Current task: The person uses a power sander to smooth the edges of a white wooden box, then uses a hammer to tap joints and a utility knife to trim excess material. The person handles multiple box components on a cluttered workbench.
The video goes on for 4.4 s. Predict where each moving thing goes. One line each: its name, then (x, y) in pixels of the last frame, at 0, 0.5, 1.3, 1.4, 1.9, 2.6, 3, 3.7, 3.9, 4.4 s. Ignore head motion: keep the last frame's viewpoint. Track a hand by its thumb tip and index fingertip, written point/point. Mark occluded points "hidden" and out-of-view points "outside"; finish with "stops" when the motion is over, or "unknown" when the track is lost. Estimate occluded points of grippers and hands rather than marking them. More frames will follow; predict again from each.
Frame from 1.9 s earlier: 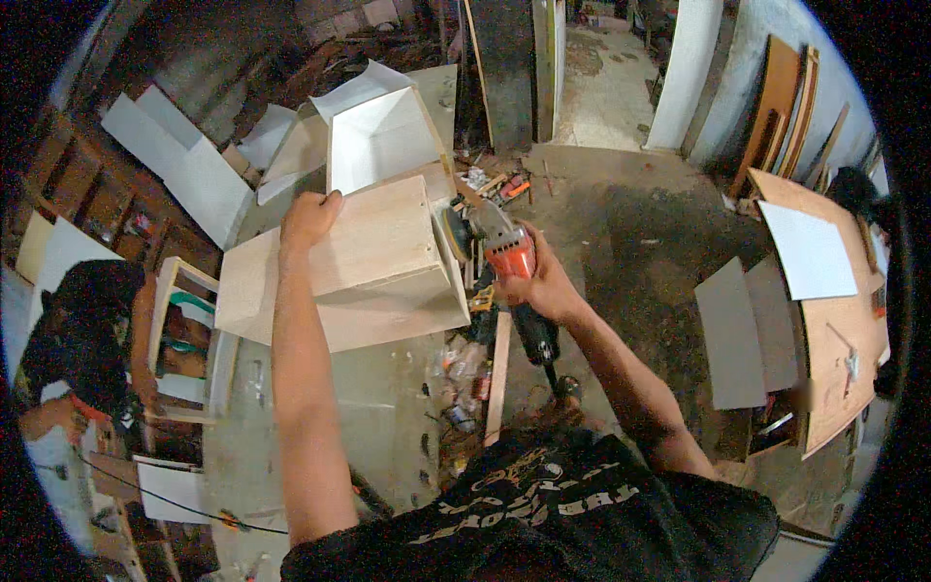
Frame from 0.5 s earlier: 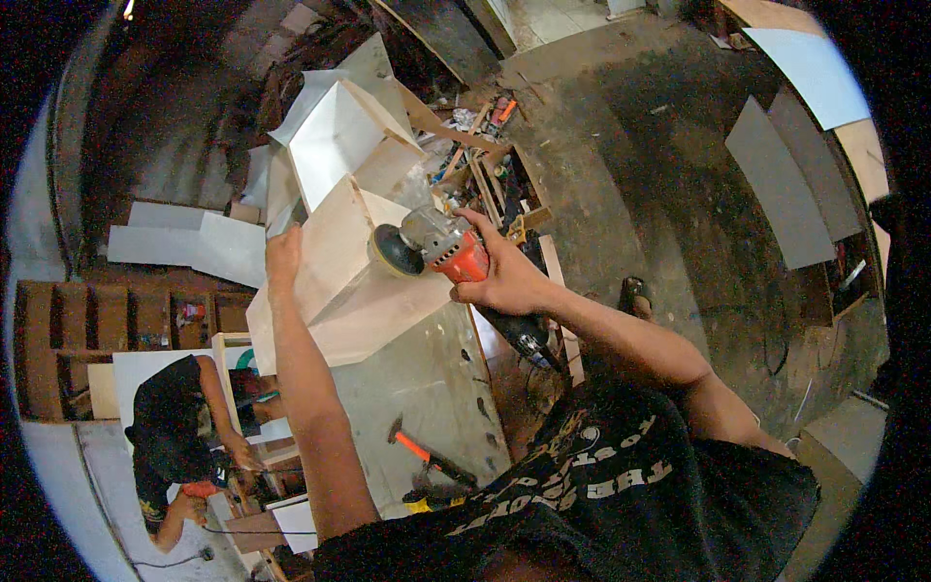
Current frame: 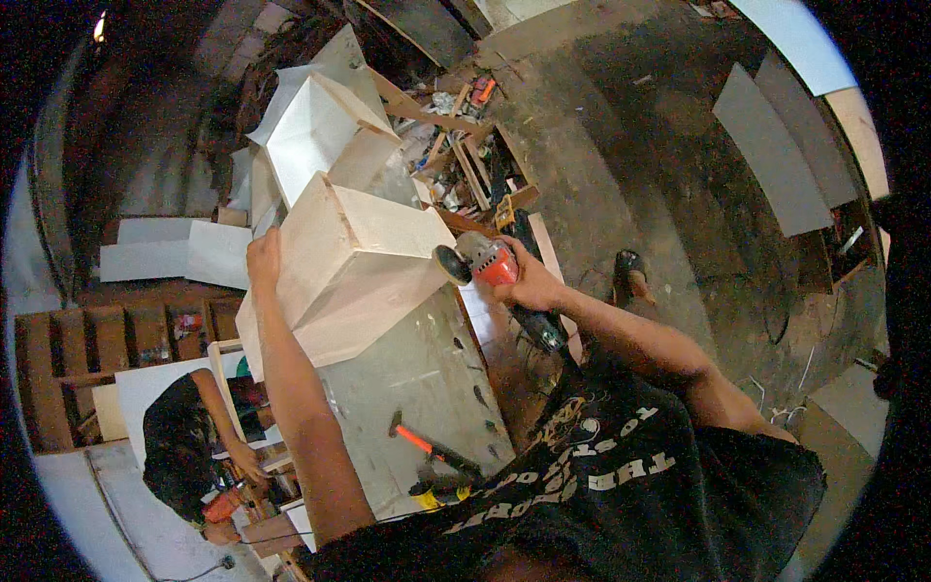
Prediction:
large white-lined wooden drawer box: (343, 272) (333, 273) (342, 272) (343, 272) (346, 275) (342, 277) (352, 280) (357, 281) (357, 282) (349, 301)
red and black power sander: (498, 268) (443, 256) (497, 264) (502, 269) (511, 265) (473, 266) (515, 277) (483, 237) (504, 264) (610, 236)
left hand: (272, 226)/(274, 245) (272, 228)/(274, 246) (272, 226)/(272, 243) (273, 228)/(272, 246) (271, 232)/(273, 250) (272, 231)/(274, 252) (267, 236)/(269, 256) (266, 243)/(268, 258) (266, 241)/(269, 256) (270, 281)/(273, 295)
right hand: (494, 294)/(499, 238) (440, 291)/(444, 209) (493, 286)/(494, 228) (498, 294)/(505, 245) (504, 288)/(518, 239) (468, 296)/(474, 224) (508, 295)/(524, 256) (475, 255)/(487, 219) (496, 283)/(510, 243) (600, 248)/(611, 212)

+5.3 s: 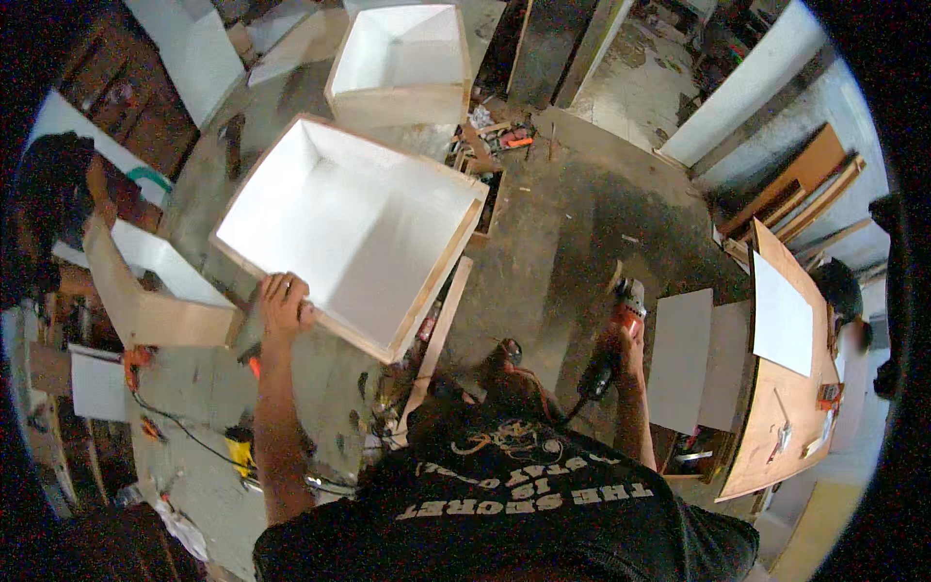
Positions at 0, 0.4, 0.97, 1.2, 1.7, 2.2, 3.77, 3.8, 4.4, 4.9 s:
large white-lined wooden drawer box: (349, 233) (352, 230) (352, 211) (341, 231) (318, 269) (309, 281) (317, 276) stops
red and black power sander: (626, 320) (607, 282) (582, 191) (567, 175) (507, 157) (457, 159) (391, 156) (388, 152) (324, 86) (438, 198)
left hand: (307, 298)/(300, 291) (330, 321)/(292, 296) (434, 289)/(392, 273) (443, 290)/(425, 294) (371, 371)/(333, 364) (301, 410)/(281, 432) (308, 411)/(285, 430) (308, 412)/(285, 431) (307, 421)/(286, 437) (295, 410)/(275, 424)
right hand: (615, 324)/(626, 310) (600, 283)/(606, 270) (578, 195)/(577, 180) (564, 185)/(561, 162) (518, 171)/(480, 121) (479, 163)/(417, 143) (418, 150)/(351, 157) (412, 147)/(347, 152) (341, 87)/(289, 76) (456, 192)/(389, 199)

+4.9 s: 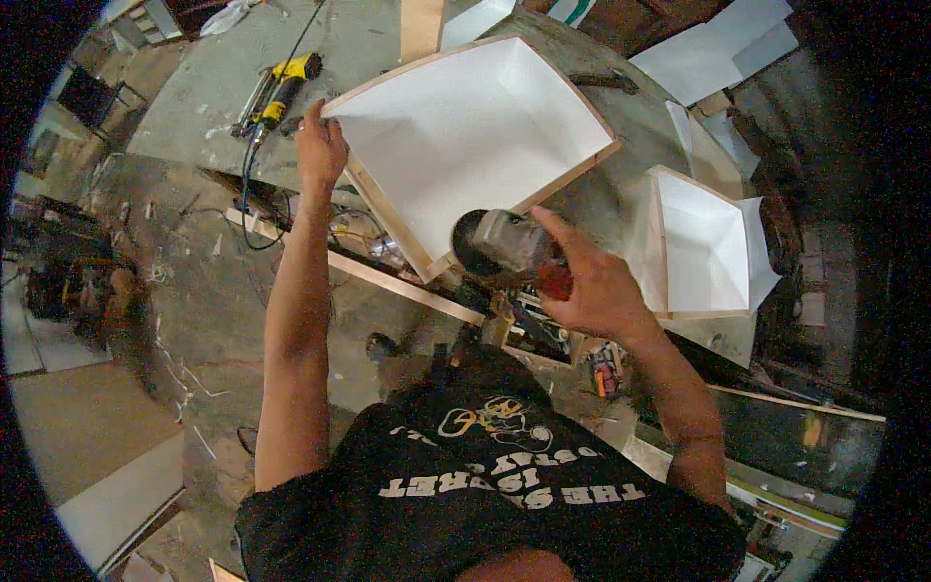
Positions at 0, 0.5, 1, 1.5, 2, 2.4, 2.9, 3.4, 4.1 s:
large white-lined wooden drawer box: (465, 148) (463, 152) (460, 150) (457, 152) (467, 181) (482, 188) (488, 220) (498, 212) (479, 191)
red and black power sander: (541, 266) (545, 257) (650, 168) (710, 162) (699, 241) (671, 373) (621, 472) (603, 477) (559, 453)
left hand: (332, 121)/(319, 101) (336, 119)/(323, 98) (320, 131)/(307, 110) (309, 132)/(298, 104) (334, 187)/(309, 189) (399, 176)/(407, 155) (427, 283)/(404, 239) (414, 235)/(371, 203) (375, 128)/(377, 115)
right hand: (548, 288)/(540, 209) (552, 285)/(545, 202) (650, 194)/(658, 134) (698, 172)/(728, 134) (681, 249)/(719, 210) (656, 369)/(709, 364) (602, 468)/(640, 466) (581, 479)/(622, 469) (535, 447)/(589, 449)

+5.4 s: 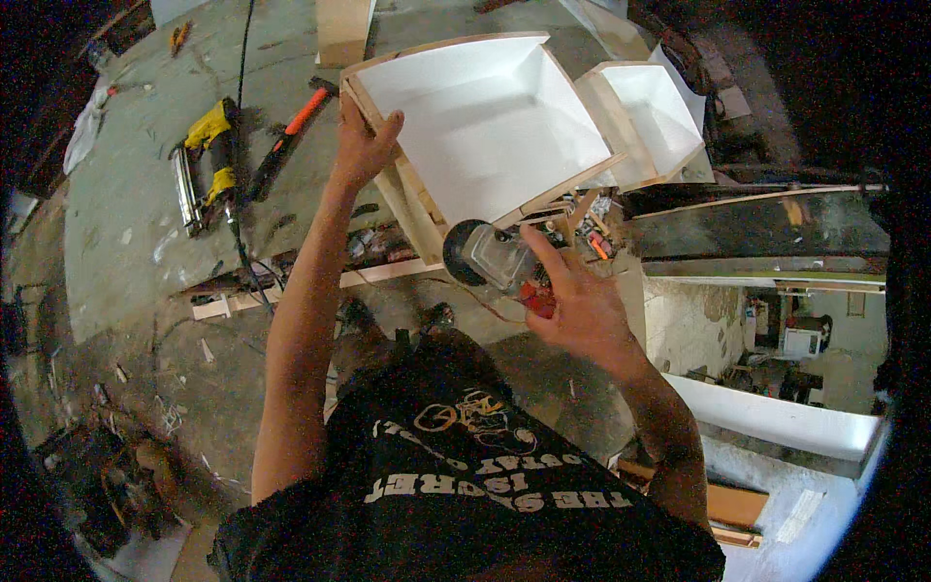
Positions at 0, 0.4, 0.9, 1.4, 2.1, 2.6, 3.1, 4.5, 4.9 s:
large white-lined wooden drawer box: (473, 134) (471, 142) (461, 144) (454, 148) (469, 127) (486, 125) (497, 132) stops
red and black power sander: (527, 284) (563, 258) (636, 212) (673, 191) (653, 334) (588, 317) (535, 281) (623, 310) (608, 310)
left hand: (399, 114)/(364, 83) (392, 120)/(358, 96) (351, 133)/(323, 114) (339, 103)/(325, 64) (378, 180)/(352, 145) (430, 126)/(389, 85) (450, 107)/(404, 73) (444, 244)/(443, 227) (441, 239)/(446, 219)
right hand: (540, 306)/(533, 228) (561, 279)/(573, 204) (631, 229)/(646, 172) (665, 203)/(691, 167) (633, 337)/(669, 317) (576, 338)/(615, 285) (532, 301)/(554, 228) (608, 317)/(637, 293) (594, 319)/(625, 290)

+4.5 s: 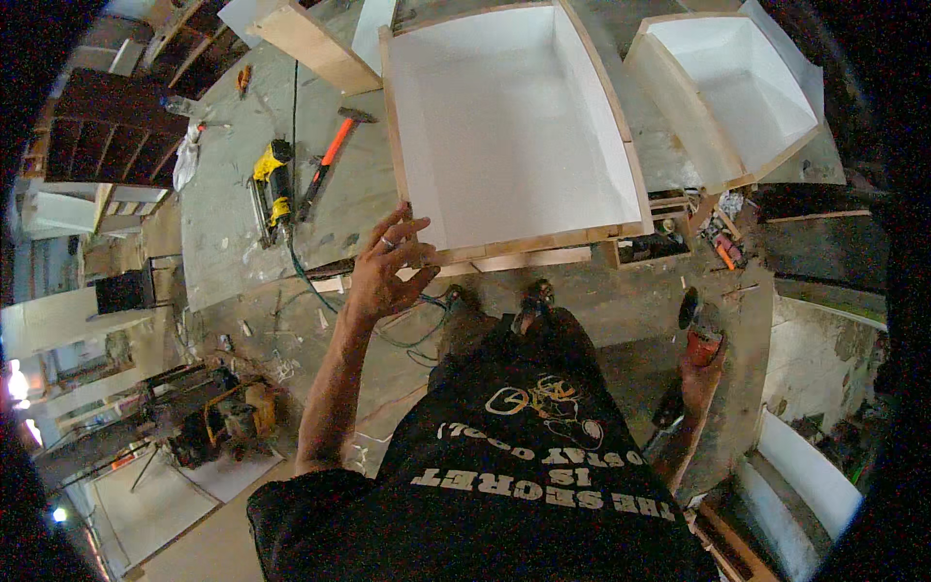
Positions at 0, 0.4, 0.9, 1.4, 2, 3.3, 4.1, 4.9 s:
red and black power sander: (701, 349) (678, 348) (623, 411) (603, 406) (633, 415) (214, 257) (225, 235) (216, 245)
left hand: (434, 267)/(430, 252) (434, 262)/(433, 243) (460, 341)/(453, 305) (554, 453)/(570, 422) (588, 466)/(606, 419) (242, 283)/(227, 285) (238, 258)/(217, 255) (452, 247)/(449, 227)
right hand: (682, 355)/(723, 330) (658, 355)/(704, 326) (601, 411)/(650, 392) (584, 407)/(645, 392) (663, 421)/(644, 390) (517, 405)/(526, 394) (490, 393)/(505, 387) (502, 427)/(505, 422)

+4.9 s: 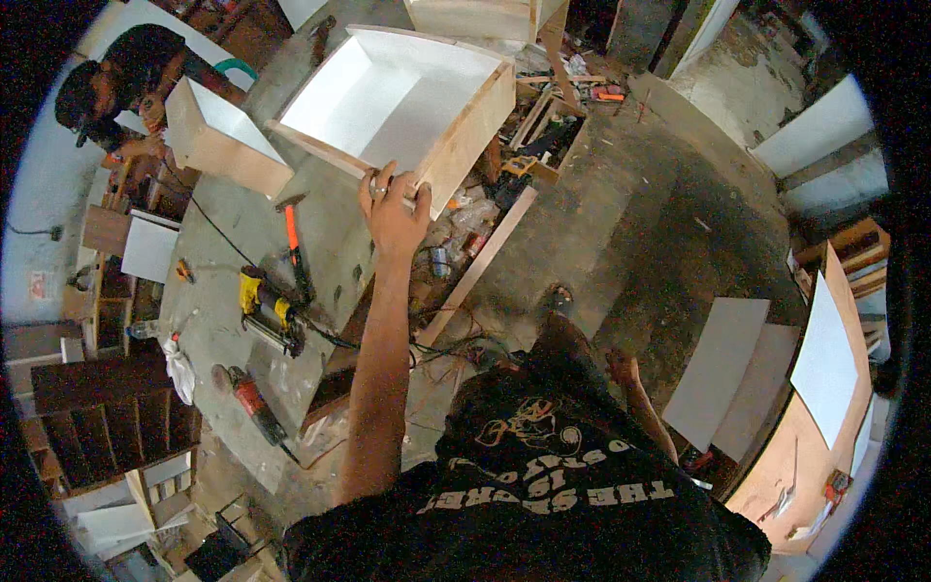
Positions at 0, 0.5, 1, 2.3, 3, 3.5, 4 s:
left hand: (424, 187)/(409, 172) (403, 203)/(395, 192) (427, 195)/(417, 181) (295, 257)/(294, 259) (294, 258)/(292, 252) (304, 244)/(301, 254) (297, 245)/(292, 251)
right hand: (610, 352)/(608, 349) (668, 283)/(655, 281) (642, 231)/(634, 235) (527, 260)/(528, 251) (422, 269)/(416, 253) (359, 251)/(364, 247) (304, 232)/(317, 217)

